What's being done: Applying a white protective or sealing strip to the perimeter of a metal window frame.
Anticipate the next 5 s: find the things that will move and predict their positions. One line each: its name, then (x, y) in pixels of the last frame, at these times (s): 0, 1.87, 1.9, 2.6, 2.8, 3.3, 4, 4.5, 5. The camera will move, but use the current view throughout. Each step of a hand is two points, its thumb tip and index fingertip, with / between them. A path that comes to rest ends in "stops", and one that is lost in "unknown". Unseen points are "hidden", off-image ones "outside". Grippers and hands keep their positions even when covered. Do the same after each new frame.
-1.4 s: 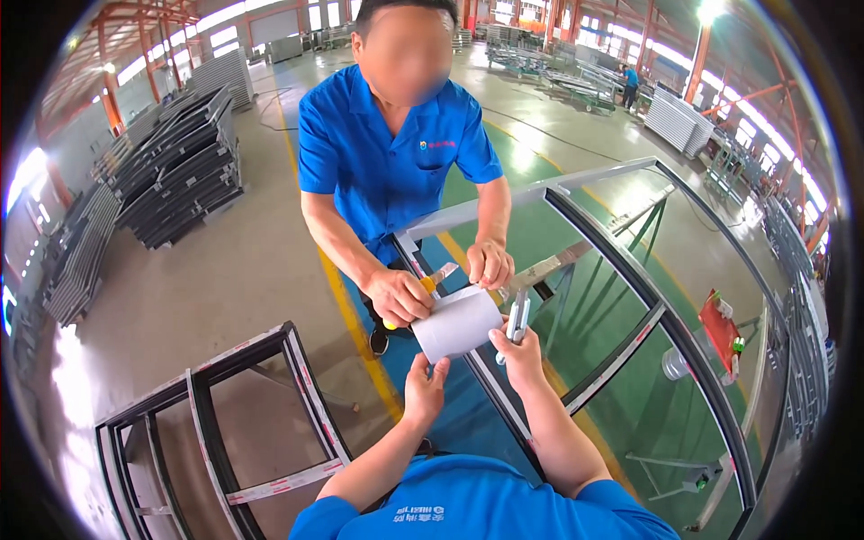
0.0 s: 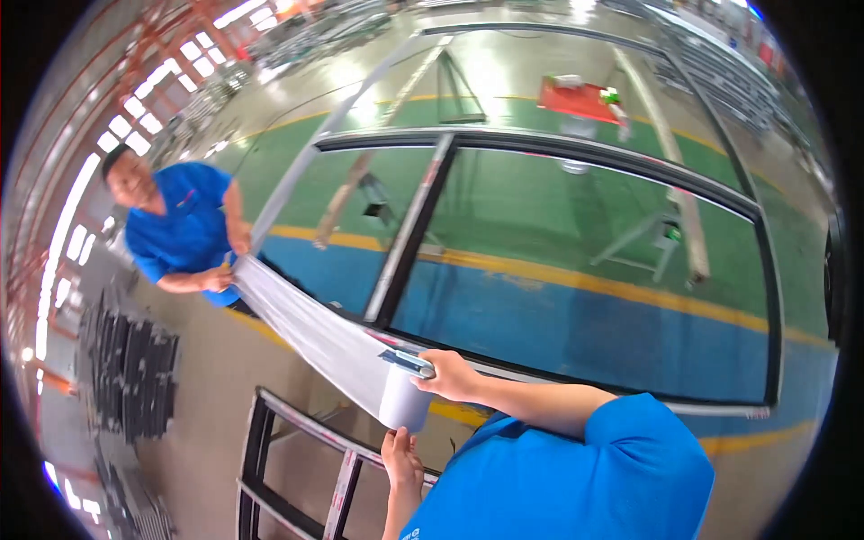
roll of white protective film: (405, 397) (777, 387) (780, 384) (784, 385) (784, 385) (781, 387) (779, 387) stops
light blue utility knife: (408, 362) (789, 344) (792, 342) (796, 350) (793, 354) (790, 357) (791, 358) (785, 360) (783, 361)
left hand: (402, 430)/(404, 424) (784, 425)/(769, 407) (787, 420)/(772, 403) (780, 401)/(775, 401) (781, 401)/(777, 404) (776, 405)/(773, 405) (772, 406)/(771, 408) stops
right hand: (413, 381)/(419, 371) (785, 360)/(781, 360) (788, 357)/(784, 357) (793, 366)/(792, 362) (791, 369)/(791, 364) (786, 372)/(788, 366) (787, 372)/(787, 365) (781, 373)/(783, 368) (779, 373)/(781, 368)

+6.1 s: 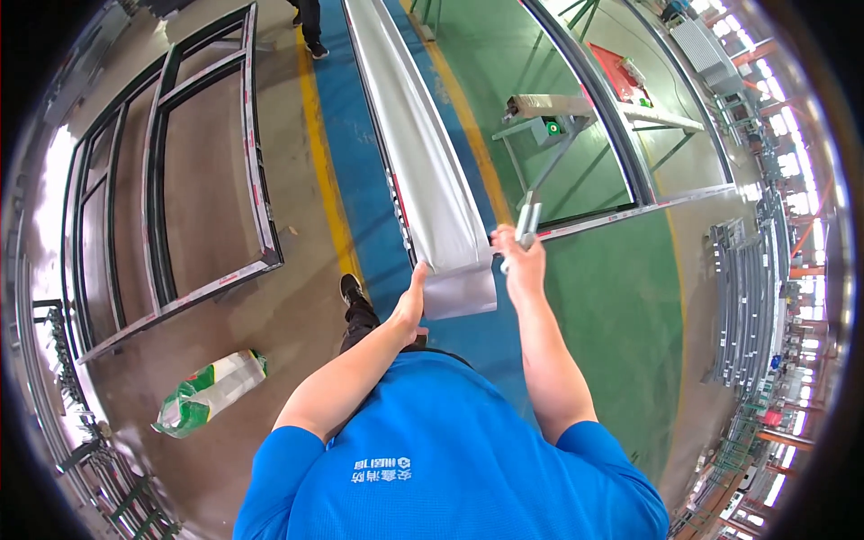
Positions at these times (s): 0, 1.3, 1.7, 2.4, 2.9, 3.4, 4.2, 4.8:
roll of white protective film: (459, 292) (471, 297) (469, 295) (448, 323) (393, 306) (288, 216) (342, 39) (283, 114)
light blue utility knife: (525, 227) (462, 269) (519, 250) (485, 227) (420, 180) (400, 84) outside (418, 64)
left hand: (420, 264)/(428, 281) (446, 290)/(450, 301) (442, 291)/(444, 301) (441, 341)/(431, 332) (379, 328)/(374, 319) (270, 244)/(275, 237) (315, 52)/(322, 53) (264, 98)/(275, 109)
right hand: (500, 233)/(497, 234) (474, 277)/(470, 259) (530, 258)/(528, 242) (484, 227)/(478, 235) (416, 175)/(414, 188) (394, 72)/(393, 87) outside (408, 57)/(421, 68)

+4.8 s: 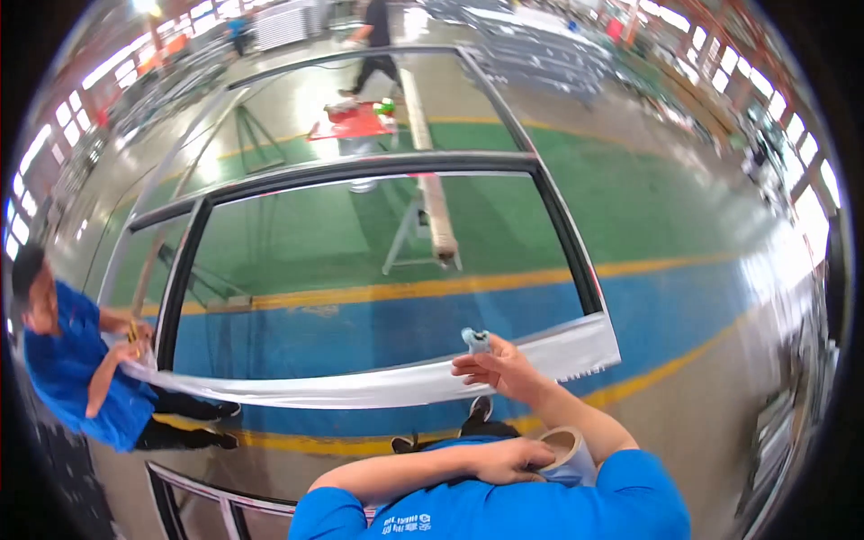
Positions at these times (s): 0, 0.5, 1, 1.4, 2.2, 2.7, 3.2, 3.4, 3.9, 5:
roll of white protective film: (564, 456) (645, 414) (660, 387) (656, 358) (662, 379) (663, 381) (664, 381) (665, 380) (668, 384) (581, 411)
light blue utility knife: (475, 342) (627, 308) (609, 306) (617, 278) (635, 312) (637, 313) (637, 315) (637, 315) (644, 314) (525, 302)
left hand: (538, 482)/(544, 470) (566, 337)/(562, 329) (573, 319)/(565, 323) (561, 345)/(554, 350) (572, 363)/(572, 369) (567, 364)/(564, 368) (570, 372)/(572, 376) (569, 373)/(570, 379) (570, 363)/(571, 370) (433, 406)/(412, 391)
right hand: (479, 351)/(465, 340) (617, 306)/(622, 307) (603, 307)/(607, 310) (610, 276)/(612, 272) (630, 308)/(632, 306) (633, 310)/(634, 307) (634, 311)/(635, 310) (634, 311)/(634, 310) (640, 311)/(640, 310) (523, 299)/(524, 291)

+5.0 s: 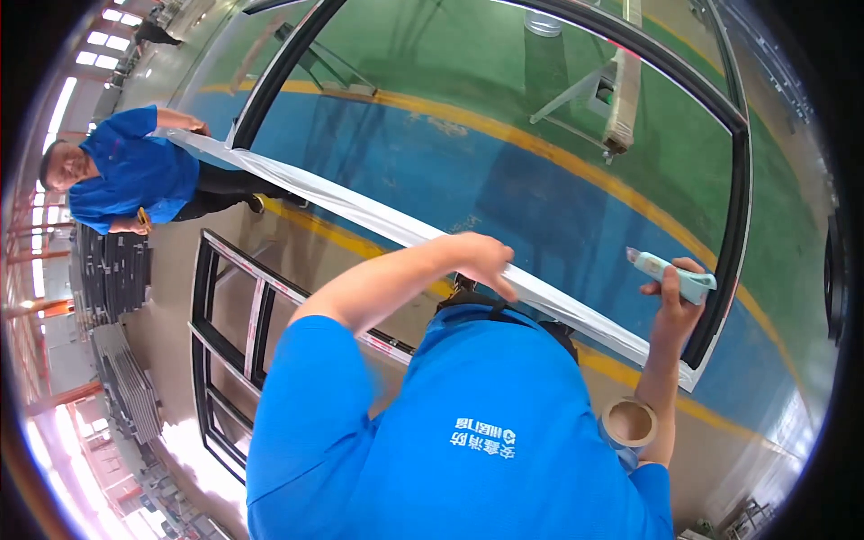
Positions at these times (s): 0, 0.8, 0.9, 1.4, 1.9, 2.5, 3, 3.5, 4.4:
roll of white protective film: (628, 429) (589, 401) (597, 407) (639, 456) (631, 505) (774, 407) (789, 269) (760, 224) (741, 298)
light blue utility knife: (671, 274) (602, 209) (615, 216) (707, 353) (723, 450) (740, 489) (802, 312) (781, 193) (741, 253)
left hand: (510, 301)/(498, 268) (329, 147)/(319, 148) (346, 151)/(332, 147) (647, 398)/(640, 385) (638, 492)/(633, 495) (774, 392)/(773, 395) (780, 269)/(779, 264) (753, 252)/(752, 242) (751, 306)/(743, 303)
right hand: (673, 271)/(678, 262) (601, 200)/(607, 195) (612, 208)/(618, 203) (710, 350)/(716, 344) (726, 445)/(729, 444) (745, 487)/(740, 488) (799, 309)/(799, 307) (778, 207)/(775, 202) (745, 267)/(741, 265)

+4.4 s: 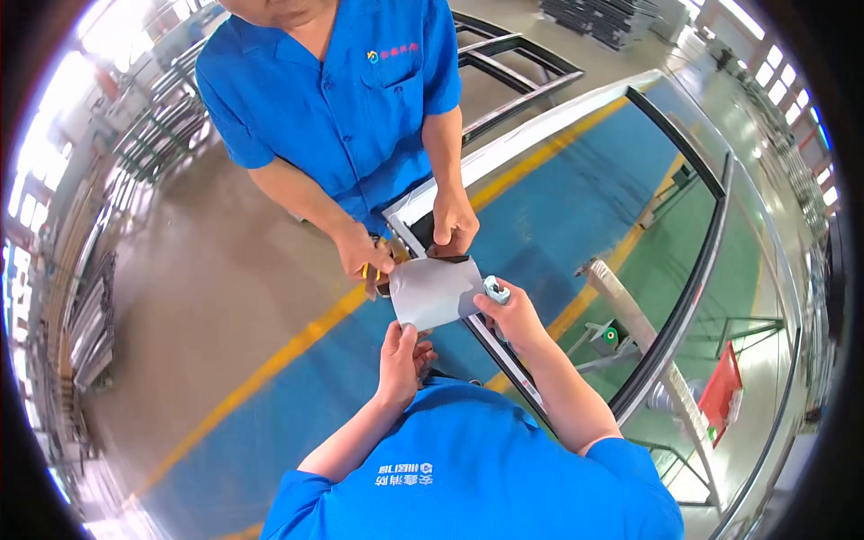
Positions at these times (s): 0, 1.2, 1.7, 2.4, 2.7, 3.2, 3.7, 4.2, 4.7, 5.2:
roll of white protective film: (437, 293) (417, 311) (434, 332) (445, 469) (480, 512) outside outside outside outside outside
light blue utility knife: (495, 292) (470, 295) (484, 317) (489, 466) (513, 504) outside outside outside outside outside
left hand: (407, 326)/(415, 320) (405, 343)/(399, 331) (416, 365)/(413, 366) (416, 496)/(416, 489) (457, 536)/(459, 524) outside outside outside outside outside
right hand: (475, 299)/(478, 298) (453, 304)/(452, 301) (468, 327)/(469, 323) (475, 479)/(476, 461) (504, 517)/(504, 499) outside outside outside outside outside

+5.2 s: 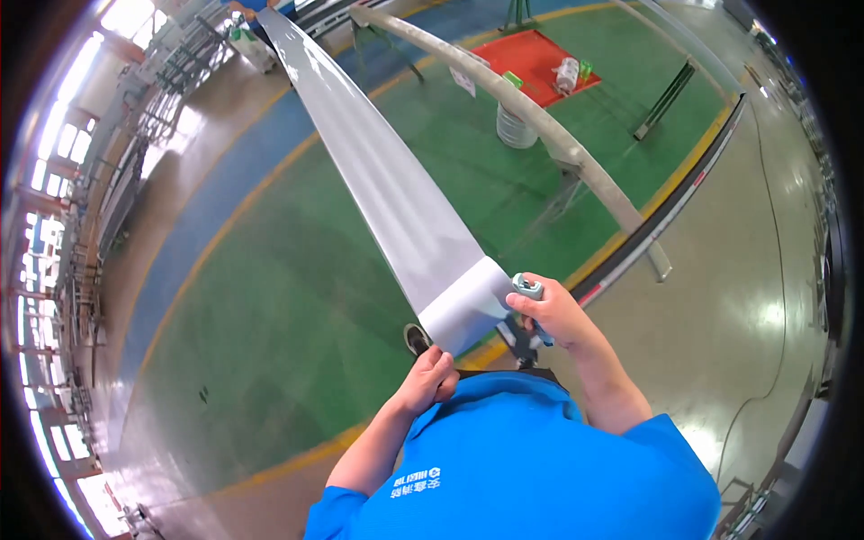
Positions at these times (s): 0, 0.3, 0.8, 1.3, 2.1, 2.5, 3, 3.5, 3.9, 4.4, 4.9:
roll of white protective film: (468, 308) (562, 343) (579, 367) (568, 361) (563, 358) (550, 343) (553, 351) (550, 345) (550, 350) (547, 352) (548, 342)
light blue utility knife: (529, 292) (617, 332) (630, 363) (612, 359) (604, 355) (593, 340) (597, 324) (583, 322) (539, 339) (532, 341) (613, 271)
left hand: (446, 348)/(461, 337) (541, 401)/(545, 383) (571, 391)/(570, 402) (559, 385)/(555, 386) (554, 378)/(550, 381) (521, 343)/(527, 377) (530, 345)/(537, 355) (523, 340)/(534, 349) stops
right hand: (507, 296)/(515, 300) (601, 338)/(604, 340) (614, 362)/(618, 362) (596, 353)/(595, 353) (589, 348)/(587, 348) (579, 341)/(580, 342) (580, 329)/(586, 322) (594, 325)/(578, 306) (565, 331)/(543, 329) (560, 329)/(536, 330) (630, 277)/(614, 269)

